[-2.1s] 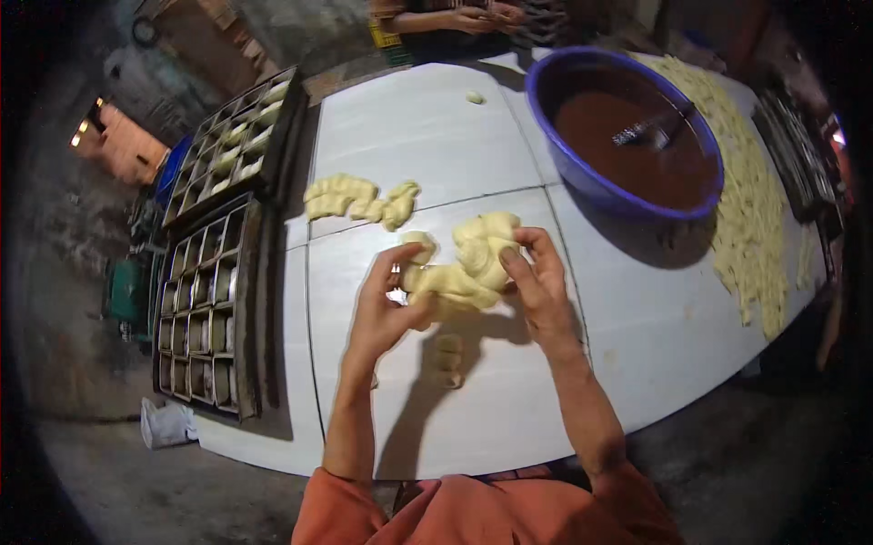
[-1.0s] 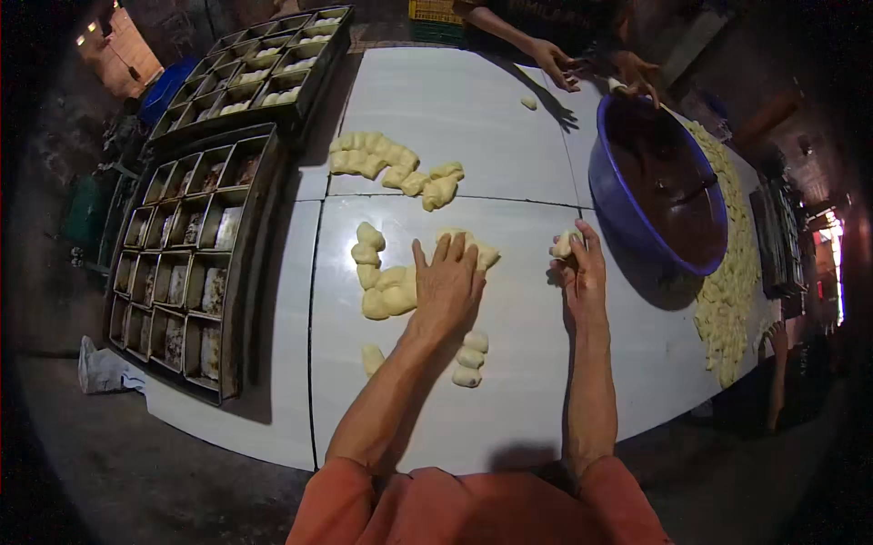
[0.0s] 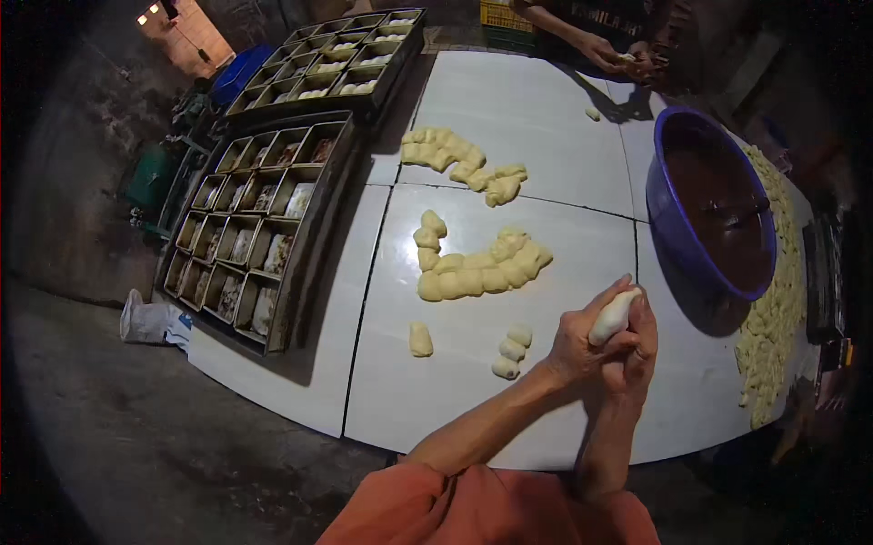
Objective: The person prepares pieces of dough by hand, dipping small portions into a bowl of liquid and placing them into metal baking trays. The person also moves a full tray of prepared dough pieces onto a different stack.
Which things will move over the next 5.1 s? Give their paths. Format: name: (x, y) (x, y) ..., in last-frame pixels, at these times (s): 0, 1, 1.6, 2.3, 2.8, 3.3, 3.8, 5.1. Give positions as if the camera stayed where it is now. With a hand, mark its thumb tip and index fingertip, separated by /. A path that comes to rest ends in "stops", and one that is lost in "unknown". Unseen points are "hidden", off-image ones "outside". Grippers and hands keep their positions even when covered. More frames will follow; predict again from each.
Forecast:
clump of dough portions: (477, 271) (477, 271) (477, 271) (477, 271) (477, 271) (477, 271) (460, 271) (473, 270)
small dough piece: (612, 316) (685, 226) (587, 310) (524, 323) (538, 345) (533, 377) stops
small dough piece: hidden hidden hidden hidden hidden hidden (539, 253) (619, 318)
left hand: (634, 336)/(622, 289) (562, 345)/(559, 327) (565, 300)/(573, 298) (530, 303)/(530, 297) (536, 335)/(545, 330) (520, 337)/(521, 320) (524, 278)/(522, 252) (636, 327)/(629, 276)
right hand: (641, 297)/(624, 290) (680, 232)/(679, 237) (607, 301)/(602, 284) (533, 333)/(531, 312) (545, 330)/(558, 326) (542, 374)/(546, 367) (542, 256)/(559, 245) (627, 314)/(630, 303)

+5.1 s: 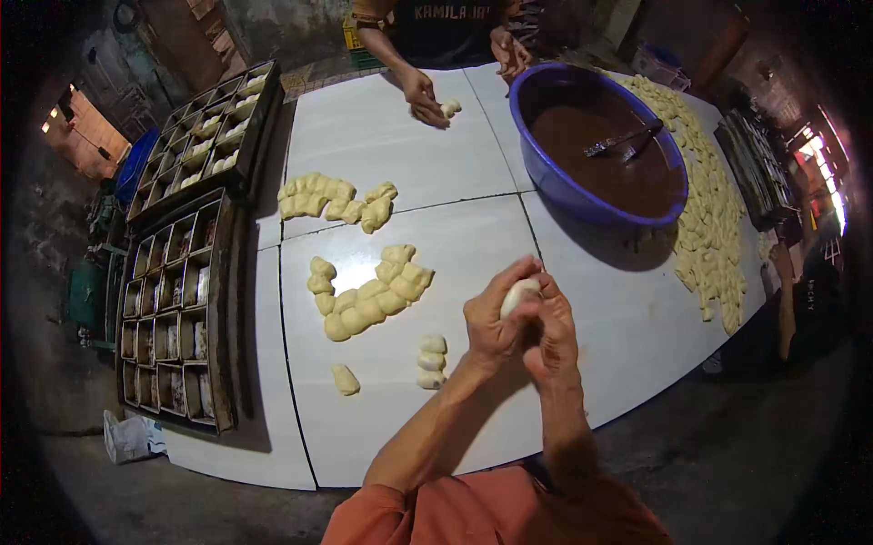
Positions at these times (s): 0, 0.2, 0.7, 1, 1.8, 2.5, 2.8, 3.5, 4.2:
small dough piece: (518, 297) (530, 284) (587, 193) (596, 183) (473, 296) (463, 305) (469, 326) (465, 357) (465, 357)
small dough piece: hidden hidden hidden hidden hidden hidden hidden (416, 277) (507, 281)
left hand: (530, 303)/(514, 254) (561, 301)/(530, 247) (494, 298)/(487, 280) (511, 297)/(505, 283) (458, 294)/(460, 284) (459, 306)/(459, 293) (466, 319)/(470, 309) (400, 303)/(385, 284) (430, 294)/(417, 272)
right hand: (522, 292)/(525, 279) (551, 261)/(543, 251) (583, 197)/(582, 195) (586, 168)/(585, 176) (468, 319)/(476, 280) (468, 315)/(466, 302) (472, 308)/(480, 303) (451, 307)/(454, 299) (510, 276)/(508, 258)

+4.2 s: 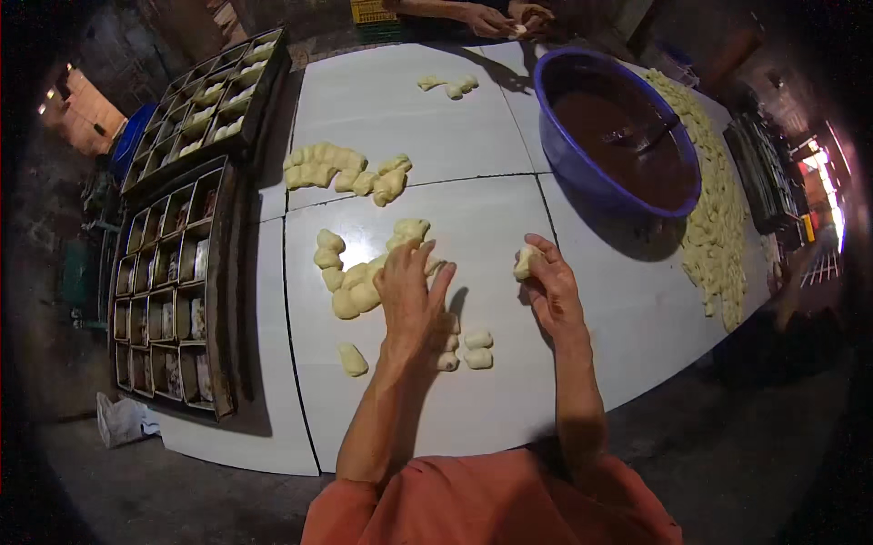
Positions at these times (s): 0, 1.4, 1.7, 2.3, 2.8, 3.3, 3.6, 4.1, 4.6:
small dough piece: (527, 262) (599, 178) (621, 165) (504, 259) (496, 276) (493, 276) (488, 287) (472, 323) (484, 324)
left hand: (445, 271)/(431, 248) (521, 277)/(513, 263) (545, 272)/(537, 260) (478, 255)/(485, 251) (490, 250)/(490, 244) (487, 276)/(489, 261) (489, 284)/(492, 276) (440, 313)/(433, 286) (458, 363)/(452, 284)
right hand: (528, 257)/(525, 239) (589, 187)/(590, 186) (618, 150)/(613, 151) (516, 268)/(514, 239) (494, 265)/(488, 258) (498, 273)/(498, 261) (487, 270)/(496, 271) (484, 318)/(477, 310) (501, 313)/(499, 302)

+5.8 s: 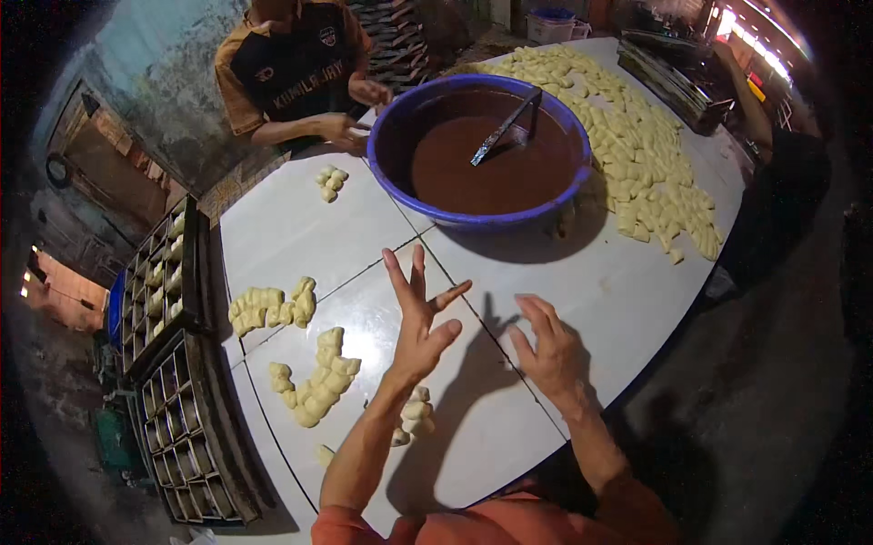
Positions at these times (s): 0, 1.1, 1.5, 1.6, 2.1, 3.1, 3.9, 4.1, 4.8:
row of three filled dough rolls: (396, 429) (396, 429) (396, 429) (394, 425) (321, 462) (225, 497) (207, 500) stops
small dough piece: (421, 426) (421, 426) (421, 426) (421, 427) (413, 428) (235, 506) stops
small dough piece: (419, 410) (419, 410) (419, 410) (419, 411) (409, 417) hidden hidden (227, 496) (227, 496)
small dough piece: (417, 395) (417, 395) (417, 395) (414, 397) hidden hidden hidden (221, 485) (221, 485)
small dough piece: hidden hidden hidden hidden hidden hidden (348, 331) (339, 343) (397, 352)
left hand: (462, 320)/(382, 251) (432, 347)/(402, 276) (399, 454)/(376, 384) (403, 449)/(383, 388) (400, 421)/(399, 405) (229, 505)/(213, 483) (246, 487)/(219, 459) (320, 407)/(294, 376) (389, 364)/(395, 354)
right hand: (513, 332)/(514, 304) (504, 229)/(517, 196) (451, 399)/(441, 355) (431, 428)/(413, 381) (418, 425)/(406, 410) (244, 510)/(228, 485) (351, 327)/(354, 305) (341, 343)/(343, 331) (392, 356)/(387, 333)

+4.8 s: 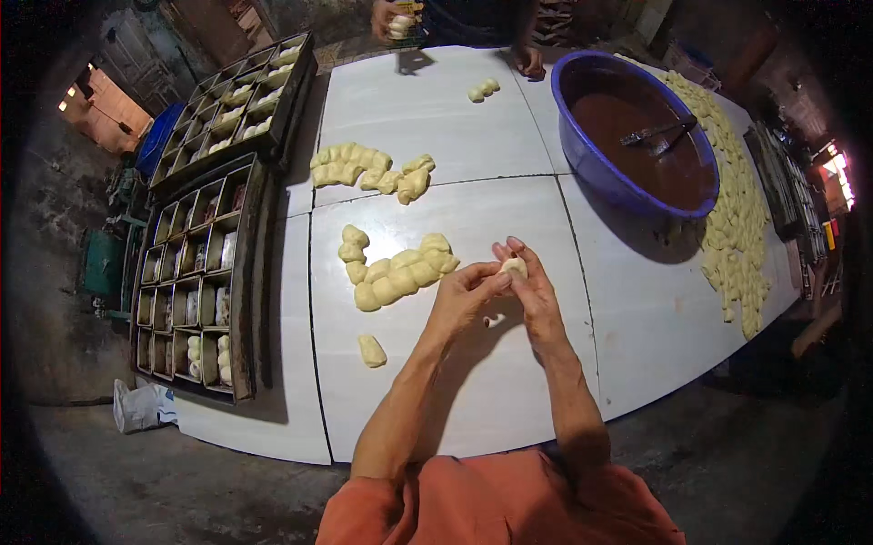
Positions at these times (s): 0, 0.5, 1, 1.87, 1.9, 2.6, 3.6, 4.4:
small dough piece: (513, 268) (480, 303) (462, 298) (635, 215) (645, 199) (646, 170) (468, 307) (456, 338)
left hand: (505, 276)/(501, 270) (498, 303)/(483, 259) (375, 324)/(356, 299) (368, 341)/(366, 329) (367, 341)/(363, 330) (437, 329)/(434, 316) (461, 305)/(464, 292) (450, 335)/(460, 323)
right hand: (513, 270)/(508, 246) (484, 297)/(485, 283) (462, 303)/(466, 301) (642, 216)/(634, 216) (658, 193)/(650, 193) (638, 158)/(635, 164) (469, 315)/(477, 293) (457, 331)/(467, 321)

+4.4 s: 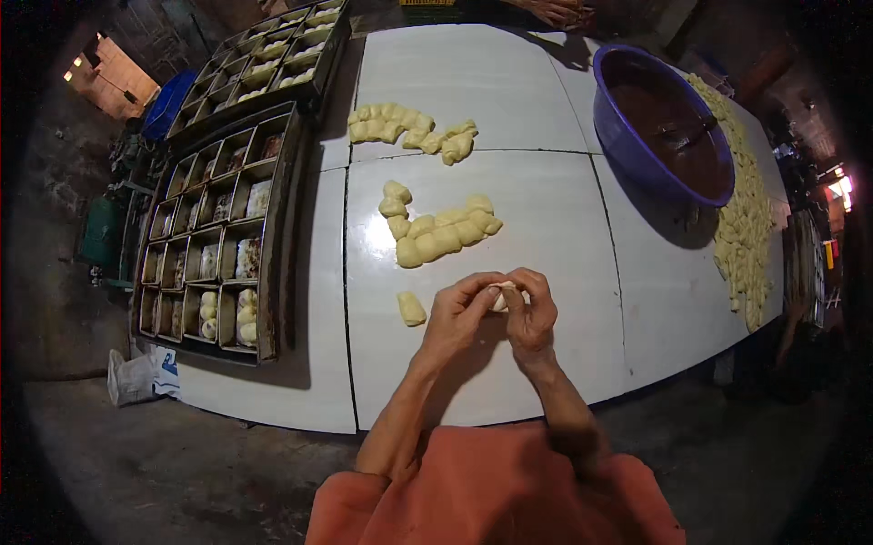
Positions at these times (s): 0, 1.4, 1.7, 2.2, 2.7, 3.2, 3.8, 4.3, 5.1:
small dough piece: (479, 206) (534, 189) (576, 218) (630, 182) (674, 153) (667, 153) (546, 223) (506, 248) (501, 270)
left hand: (496, 292)/(504, 282) (493, 251)/(484, 225) (523, 242)/(509, 217) (595, 224)/(580, 193) (612, 246)/(603, 230) (599, 244)/(591, 235) (522, 221)/(525, 222) (496, 225)/(496, 220) (498, 262)/(504, 259)
right hand: (503, 289)/(515, 279) (537, 188)/(543, 182) (573, 219)/(571, 205) (583, 244)/(586, 237) (679, 144)/(674, 144) (657, 139)/(655, 146) (547, 241)/(551, 205) (507, 244)/(504, 243) (499, 253)/(509, 251)

